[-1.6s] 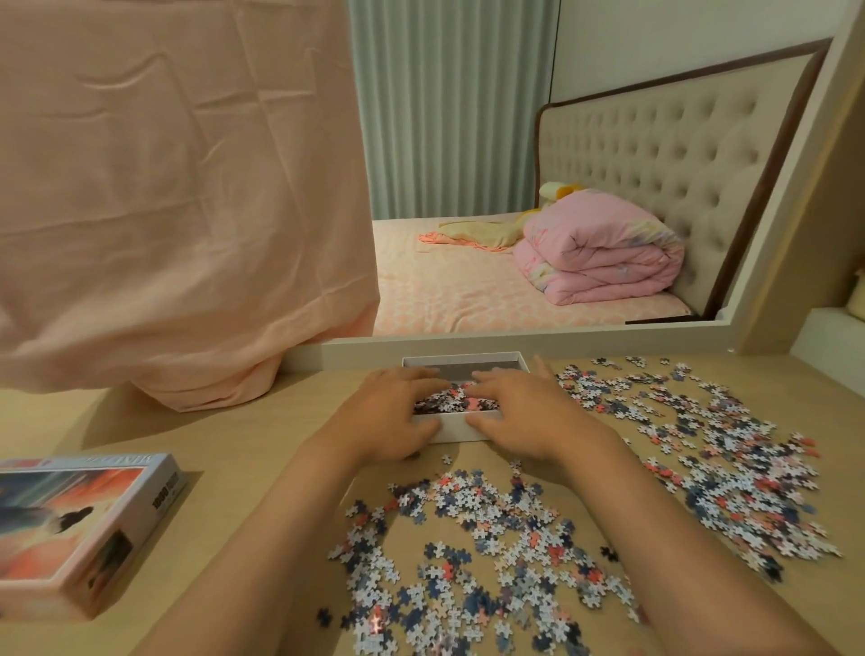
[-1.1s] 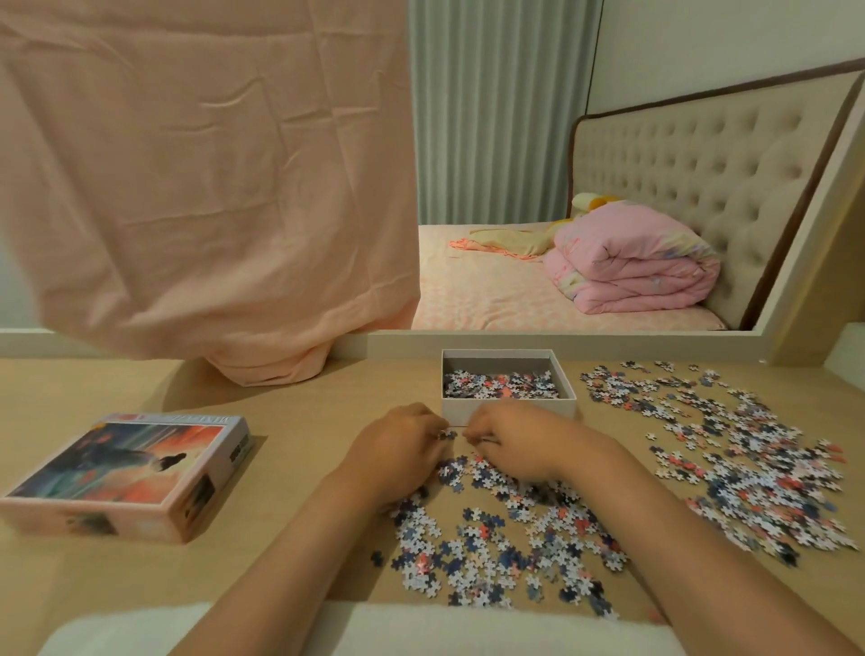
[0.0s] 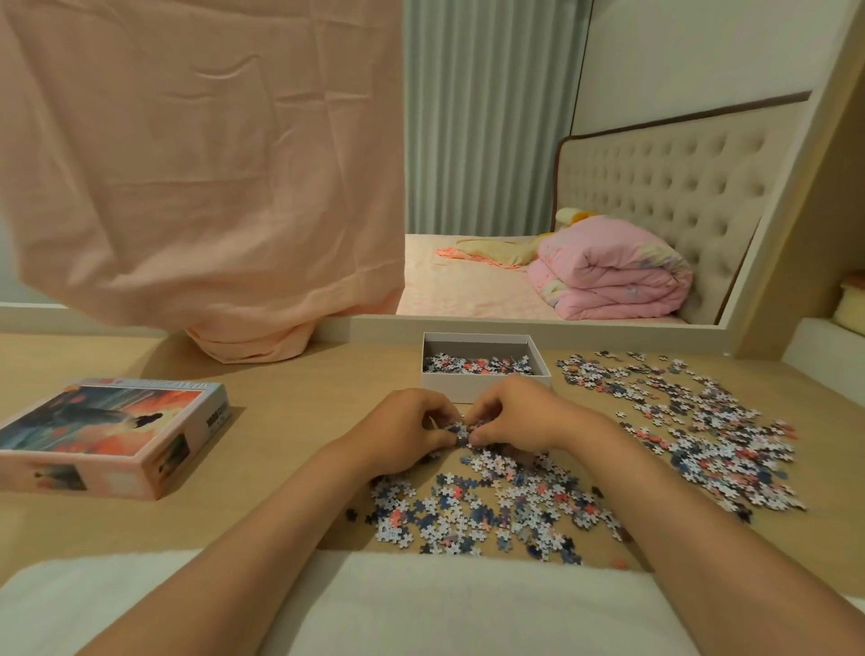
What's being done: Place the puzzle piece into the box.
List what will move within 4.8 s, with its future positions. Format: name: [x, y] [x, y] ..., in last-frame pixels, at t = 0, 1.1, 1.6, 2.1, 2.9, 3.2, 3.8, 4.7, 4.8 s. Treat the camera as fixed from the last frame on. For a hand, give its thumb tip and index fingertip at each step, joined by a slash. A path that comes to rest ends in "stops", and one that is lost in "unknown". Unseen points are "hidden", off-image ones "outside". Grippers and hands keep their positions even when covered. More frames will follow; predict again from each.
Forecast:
bunch of jigsaw puzzle pieces: [459, 434] [473, 493] [473, 493] [469, 449] [465, 436] [474, 388] [479, 350] [480, 511] [480, 511]
left hand: [457, 434]/[461, 421] [449, 364]/[447, 355] [442, 452]/[452, 425] [466, 449]/[453, 421] [471, 443]/[469, 431] [476, 399]/[480, 395] [469, 340]/[482, 338] [459, 404]/[465, 369] [451, 455]/[455, 398]
right hand: [468, 438]/[464, 427] [465, 375]/[444, 375] [481, 427]/[458, 422] [478, 456]/[475, 428] [467, 451]/[467, 439] [487, 410]/[484, 401] [494, 339]/[480, 335] [473, 397]/[459, 380] [459, 457]/[450, 404]

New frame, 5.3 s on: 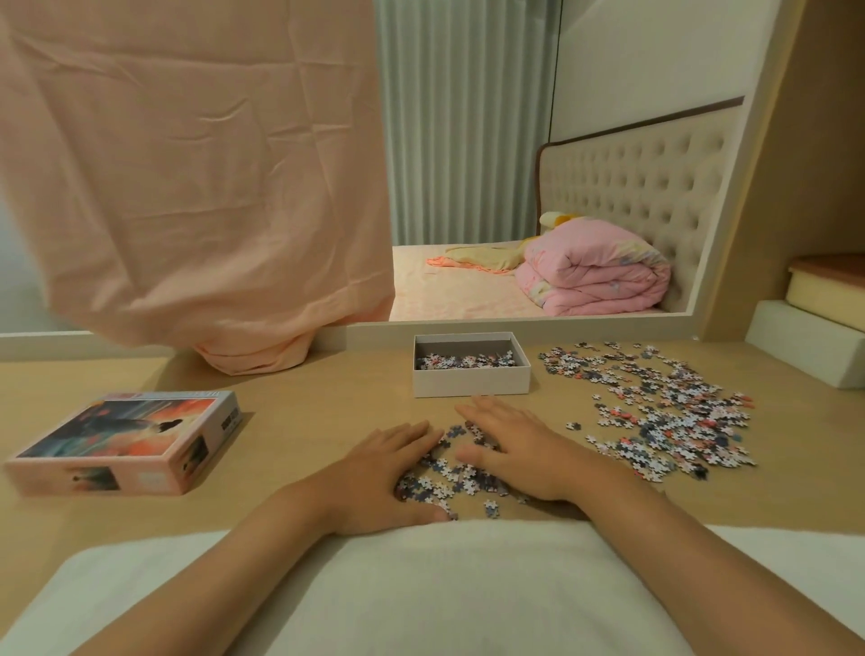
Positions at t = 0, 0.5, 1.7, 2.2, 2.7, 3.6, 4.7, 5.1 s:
bunch of jigsaw puzzle pieces: [453, 473] [479, 458] [484, 446] [500, 446] [479, 430] [469, 343] [480, 446] [489, 448]
left hand: [446, 513]/[445, 425] [465, 423]/[473, 402] [482, 471]/[456, 407] [484, 419]/[482, 382] [466, 430]/[471, 420] [462, 339]/[463, 340] [455, 440]/[443, 399] [455, 440]/[447, 392]
right hand: [455, 450]/[453, 401] [485, 501]/[474, 407] [508, 440]/[508, 402] [515, 412]/[504, 388] [487, 432]/[483, 406] [481, 346]/[480, 343] [478, 419]/[452, 403] [480, 414]/[470, 385]

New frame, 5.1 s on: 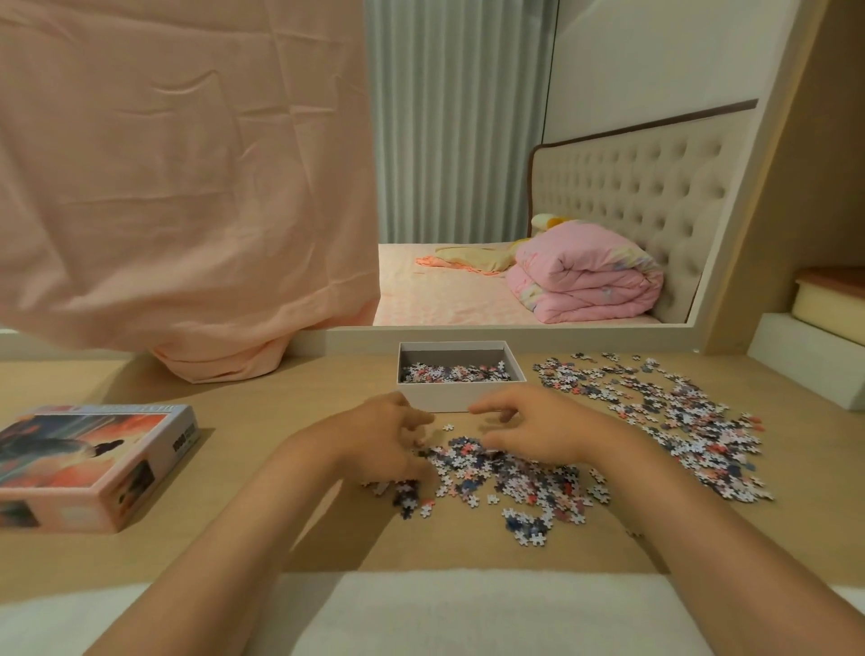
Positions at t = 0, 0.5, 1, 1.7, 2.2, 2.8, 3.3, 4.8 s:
bunch of jigsaw puzzle pieces: [480, 476] [442, 458] [460, 413] [453, 367] [518, 497] [510, 492] [551, 487] [505, 474]
left hand: [442, 468]/[434, 410] [433, 473]/[441, 446] [444, 410]/[446, 411] [442, 362]/[455, 355] [456, 372]/[465, 365] [530, 495]/[507, 431] [562, 504]/[548, 438] [514, 513]/[508, 432]
right hand: [471, 439]/[460, 403] [436, 473]/[436, 437] [466, 426]/[477, 428] [462, 355]/[451, 353] [484, 361]/[467, 354] [510, 487]/[515, 427] [612, 521]/[572, 451] [539, 493]/[543, 485]

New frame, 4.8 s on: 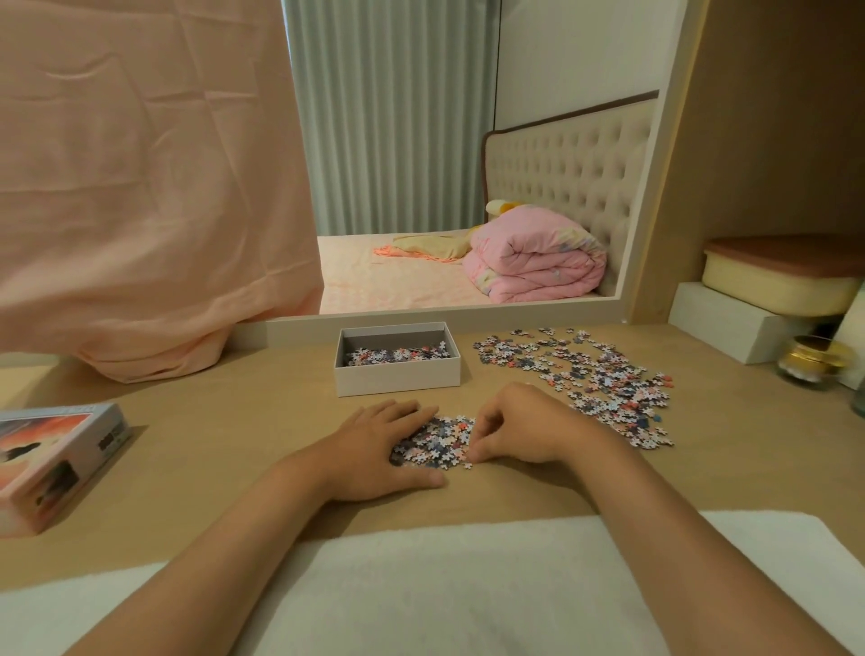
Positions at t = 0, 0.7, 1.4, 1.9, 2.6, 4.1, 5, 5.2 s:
bunch of jigsaw puzzle pieces: [437, 444] [378, 444] [386, 432] [394, 427] [392, 333] [379, 439] [401, 442] [400, 439]
left hand: [441, 477]/[439, 405] [338, 461]/[341, 400] [381, 446]/[378, 394] [379, 423]/[391, 412] [375, 329]/[379, 327] [381, 449]/[373, 399] [389, 463]/[383, 399] [395, 451]/[387, 393]
right hand: [465, 458]/[469, 450] [382, 442]/[386, 392] [386, 446]/[381, 394] [397, 425]/[388, 403] [401, 337]/[397, 323] [378, 434]/[364, 397] [439, 459]/[433, 417] [417, 442]/[423, 407]

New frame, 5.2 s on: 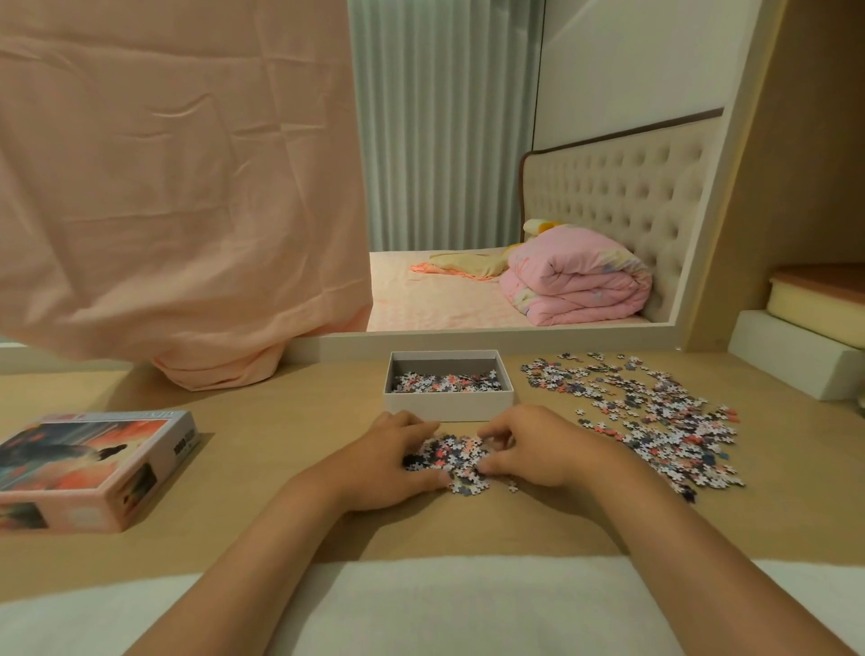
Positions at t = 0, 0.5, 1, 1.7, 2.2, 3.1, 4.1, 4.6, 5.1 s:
bunch of jigsaw puzzle pieces: [454, 461] [444, 457] [445, 448] [447, 383] [452, 469] [477, 465] [446, 463] [445, 454] [442, 416]
left hand: [452, 473]/[442, 414] [443, 465]/[447, 434] [434, 442]/[442, 437] [439, 378]/[452, 374] [442, 387]/[451, 381] [483, 481]/[482, 431] [439, 474]/[439, 423] [442, 461]/[450, 432] [440, 420]/[435, 419]
right hand: [473, 465]/[477, 429] [442, 469]/[443, 440] [455, 441]/[444, 441] [452, 370]/[447, 370] [472, 390]/[464, 389] [493, 492]/[481, 446] [450, 501]/[459, 432] [443, 468]/[441, 441] [451, 428]/[452, 418]

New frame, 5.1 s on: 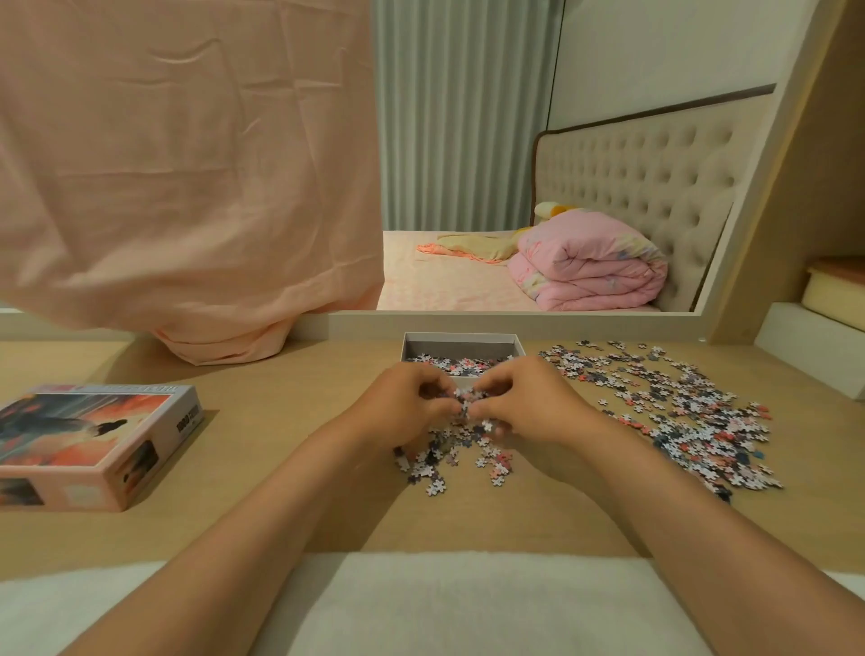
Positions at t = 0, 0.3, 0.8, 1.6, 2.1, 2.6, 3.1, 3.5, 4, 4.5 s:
bunch of jigsaw puzzle pieces: [462, 402] [461, 338] [453, 455] [453, 455] [457, 455] [470, 458] [457, 454] [457, 451] [450, 445] [453, 387]
left hand: [460, 405]/[454, 405] [461, 342]/[455, 345] [441, 374]/[457, 379] [452, 371]/[452, 358] [463, 477]/[454, 419] [468, 435]/[480, 396] [434, 460]/[439, 430] [463, 473]/[462, 421] [458, 455]/[455, 431] [453, 400]/[450, 389]
right hand: [470, 414]/[472, 404] [465, 344]/[467, 335] [475, 370]/[460, 375] [464, 362]/[445, 364] [484, 420]/[447, 425] [480, 456]/[467, 442] [489, 445]/[474, 421] [453, 475]/[451, 437] [457, 452]/[451, 442] [457, 404]/[459, 395]

